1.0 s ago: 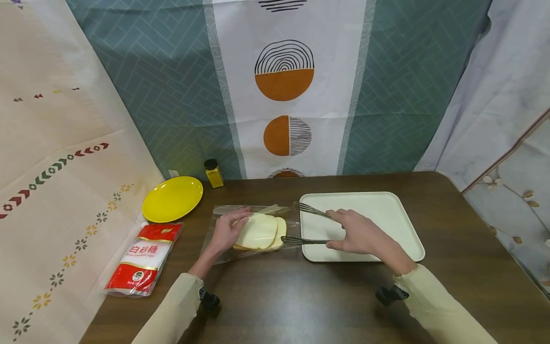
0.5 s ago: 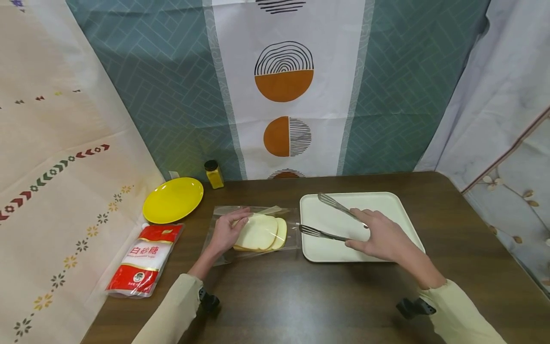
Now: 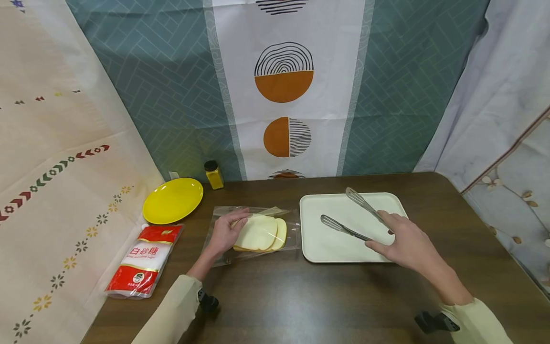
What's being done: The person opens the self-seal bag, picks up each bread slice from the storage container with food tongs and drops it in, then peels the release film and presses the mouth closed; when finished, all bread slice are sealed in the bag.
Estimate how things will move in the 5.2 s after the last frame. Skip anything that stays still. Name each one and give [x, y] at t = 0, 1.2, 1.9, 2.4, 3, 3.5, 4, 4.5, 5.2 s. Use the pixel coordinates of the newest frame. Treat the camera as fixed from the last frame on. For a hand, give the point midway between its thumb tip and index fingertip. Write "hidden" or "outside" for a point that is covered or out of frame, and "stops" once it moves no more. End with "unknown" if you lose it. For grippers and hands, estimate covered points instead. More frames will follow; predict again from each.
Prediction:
metal food tongs: [378, 229] [463, 264] [471, 273] stops
left hand: [246, 217] [246, 217] [245, 217] [245, 217] [245, 218] [243, 217] [243, 218] [244, 218] [262, 206]
right hand: [370, 227] [459, 250] [470, 267] [467, 266] [430, 254] [299, 274] [272, 253] [275, 250] [273, 255]

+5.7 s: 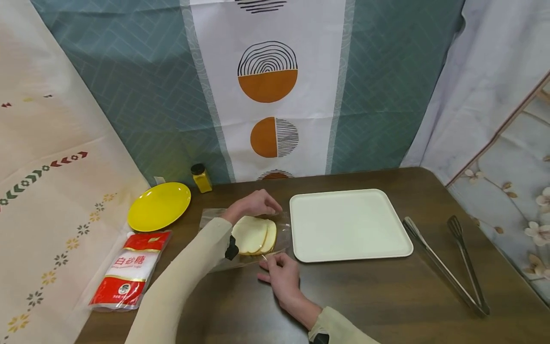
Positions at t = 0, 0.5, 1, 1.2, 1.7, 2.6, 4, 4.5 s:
clear self-seal bag with bread slices: [250, 236] [250, 237] [249, 237] [249, 237] [244, 236] [255, 232] [290, 231] [294, 232]
left hand: [275, 213] [274, 215] [271, 214] [271, 214] [264, 203] [227, 192] [233, 198] [243, 206]
right hand: [265, 260] [263, 261] [266, 266] [268, 263] [268, 259] [295, 227] [343, 193] [344, 197]

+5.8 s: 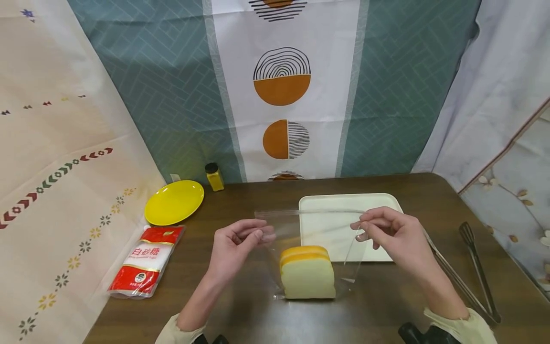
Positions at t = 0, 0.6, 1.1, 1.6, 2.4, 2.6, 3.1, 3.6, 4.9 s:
left hand: [263, 229] [262, 234] [262, 238] [264, 241] [267, 238] stops
right hand: [359, 224] [359, 232] [361, 234] [361, 217] [263, 232] [264, 233] [264, 233] stops

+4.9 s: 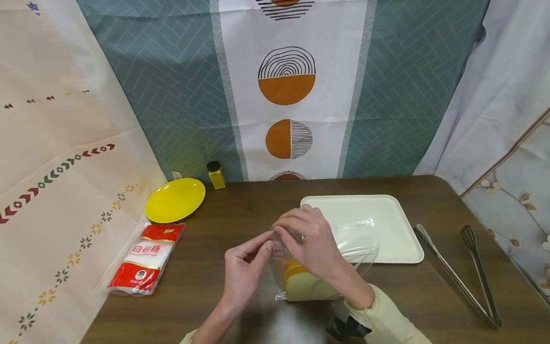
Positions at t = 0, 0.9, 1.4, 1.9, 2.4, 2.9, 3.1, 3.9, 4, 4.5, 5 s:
thin clear release film strip: [331, 226] [308, 211] [345, 203] [401, 198] [465, 214] [441, 272] [434, 282] [429, 293] [426, 303] stops
right hand: [272, 230] [310, 197] [362, 180] [451, 170] [525, 190] [464, 238] [456, 246] [448, 256] [448, 257] [412, 243] [363, 228]

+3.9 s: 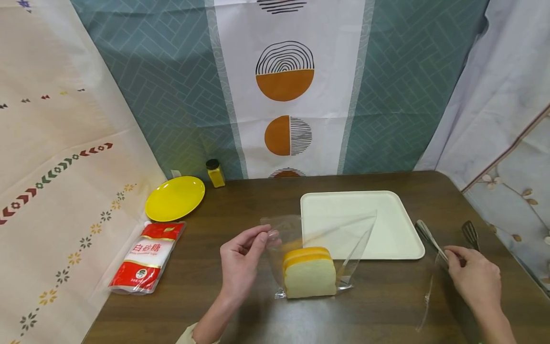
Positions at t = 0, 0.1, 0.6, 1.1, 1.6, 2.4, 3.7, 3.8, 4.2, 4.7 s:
right hand: [449, 253] [449, 253] [413, 240] [363, 226] [364, 227] [366, 223] [366, 232] [367, 232] [369, 234] [370, 235]

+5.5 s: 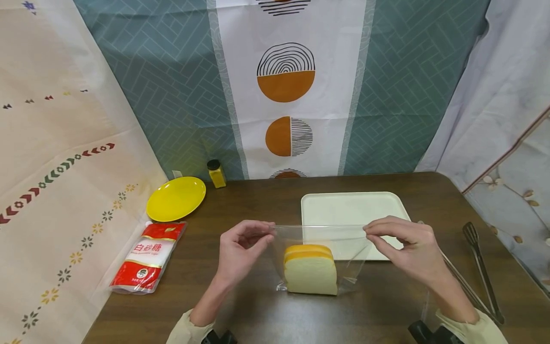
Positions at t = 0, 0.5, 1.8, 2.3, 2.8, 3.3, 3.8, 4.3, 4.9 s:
left hand: [268, 234] [265, 228] [268, 228] [268, 228] [265, 228] [259, 227] [257, 226] [255, 224] [246, 229]
right hand: [364, 236] [368, 230] [295, 246] [314, 244] [331, 241] [344, 240] [358, 240] [360, 240] [356, 244]

